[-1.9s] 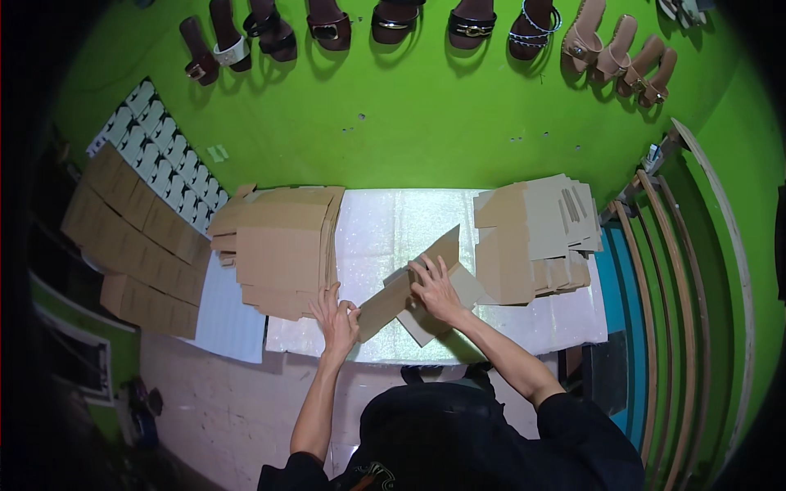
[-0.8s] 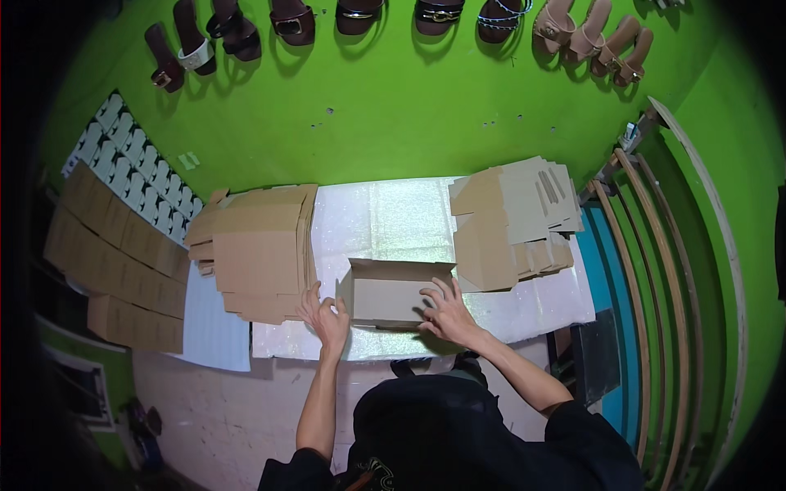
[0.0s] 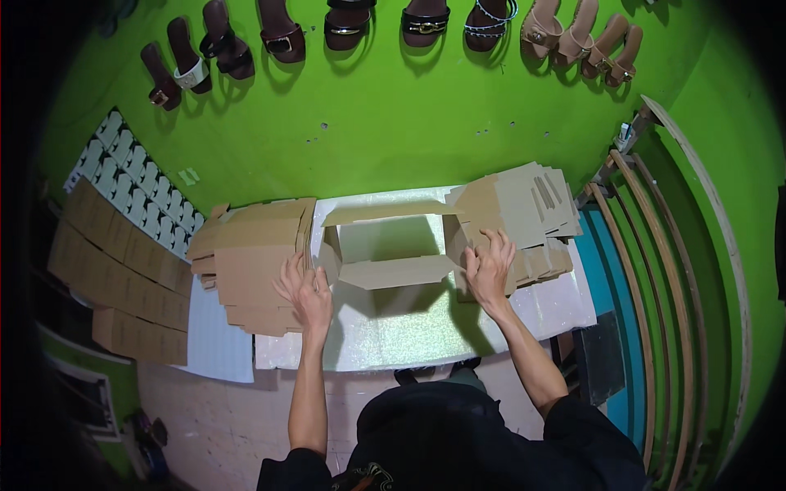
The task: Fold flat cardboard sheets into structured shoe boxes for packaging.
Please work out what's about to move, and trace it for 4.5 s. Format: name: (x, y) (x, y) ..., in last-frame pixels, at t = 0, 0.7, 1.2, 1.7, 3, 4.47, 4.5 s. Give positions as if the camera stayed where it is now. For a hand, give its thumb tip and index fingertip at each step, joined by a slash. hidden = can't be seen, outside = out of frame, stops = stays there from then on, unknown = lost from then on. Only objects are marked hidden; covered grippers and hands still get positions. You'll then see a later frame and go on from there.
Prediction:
brown cardboard shoe box blank: (391, 245) (406, 309) (405, 307) (405, 310) stops
left hand: (323, 274)/(320, 274) (343, 334)/(341, 338) (341, 336)/(331, 335) (363, 344)/(353, 343) stops
right hand: (468, 254)/(474, 259) (474, 309)/(480, 309) (480, 307)/(492, 302) (455, 323)/(464, 319) (407, 367)/(400, 333) (440, 348)/(446, 335) (440, 350)/(446, 337)

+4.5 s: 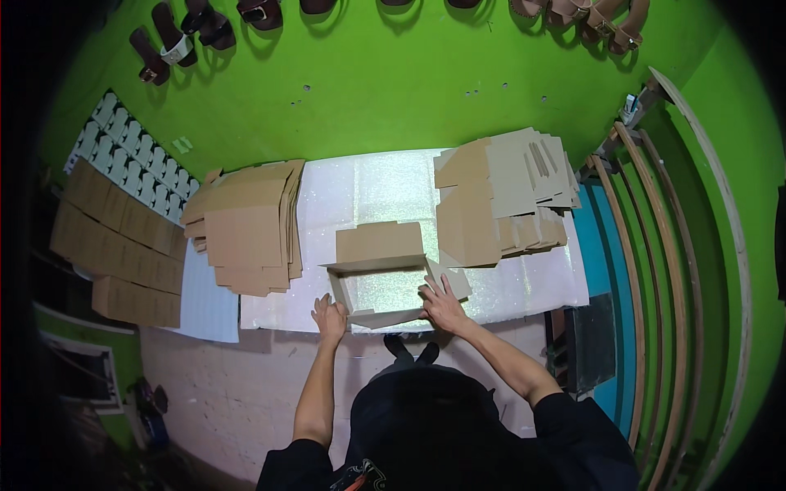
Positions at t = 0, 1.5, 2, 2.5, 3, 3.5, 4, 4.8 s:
brown cardboard shoe box blank: (383, 275) (358, 270) stops
left hand: (342, 306)/(338, 307) (325, 291)/(310, 268) (349, 284)/(341, 250) (358, 275)/(350, 249) (353, 259)/(348, 247) (351, 257)/(348, 262) (348, 258)/(344, 246) (313, 310)/(302, 289)
right hand: (420, 317)/(428, 304) (409, 286)/(430, 264) (373, 285)/(375, 252) (370, 286)/(374, 260) (373, 260)/(381, 256) (376, 263)/(381, 256) (375, 260)/(382, 257) (368, 279)/(384, 249)

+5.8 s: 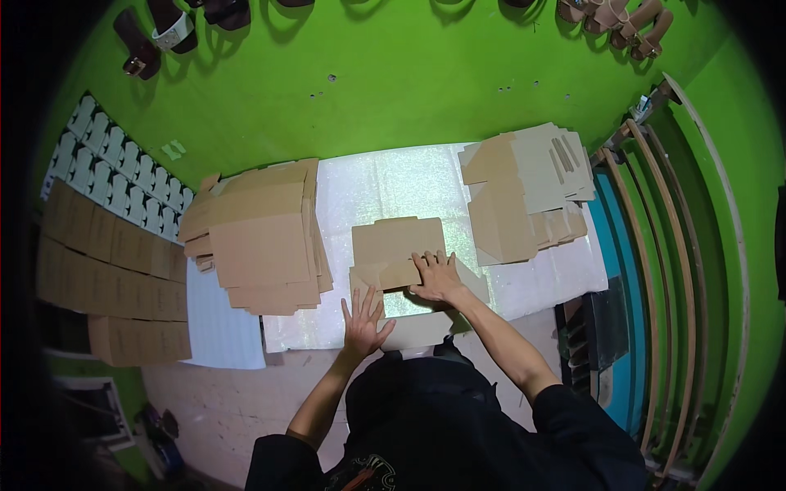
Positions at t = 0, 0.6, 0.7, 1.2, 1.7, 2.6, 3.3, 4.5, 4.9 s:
left hand: (392, 322)/(380, 303) (394, 292)/(392, 257) (396, 291)/(394, 257) (397, 291)/(392, 257) (398, 292)/(394, 257) (384, 335)/(378, 302) (385, 324)/(373, 290) (379, 286)/(364, 259) (372, 278)/(357, 254)
right hand: (410, 289)/(416, 254) (461, 285)/(486, 263) (469, 287)/(492, 269) (435, 297)/(437, 282) (423, 302)/(432, 276) (422, 280)/(429, 255) (432, 269)/(434, 254) (421, 287)/(437, 252) (422, 285)/(442, 253)

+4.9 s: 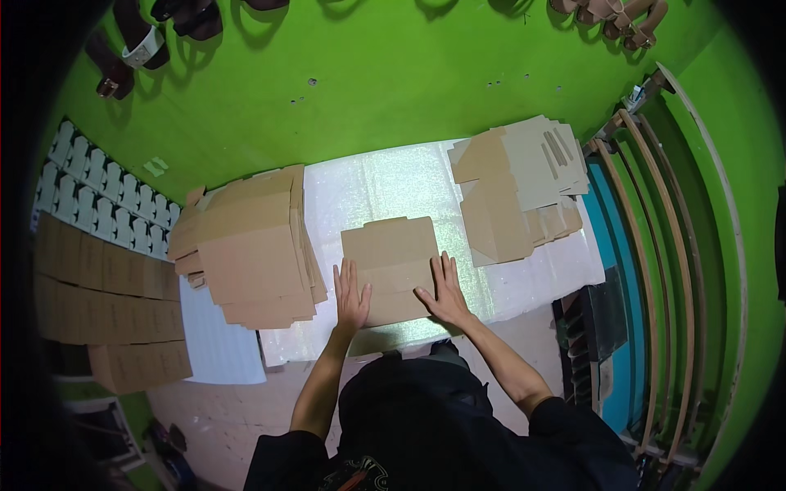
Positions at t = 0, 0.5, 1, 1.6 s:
brown cardboard shoe box blank: (392, 275) (393, 273) (389, 247) (394, 265)
left hand: (367, 286)/(350, 262) (376, 334)/(370, 272) (372, 303)/(373, 249) (384, 313)/(370, 285)
right hand: (418, 290)/(437, 257) (430, 323)/(419, 263) (427, 292)/(416, 240) (418, 305)/(429, 272)

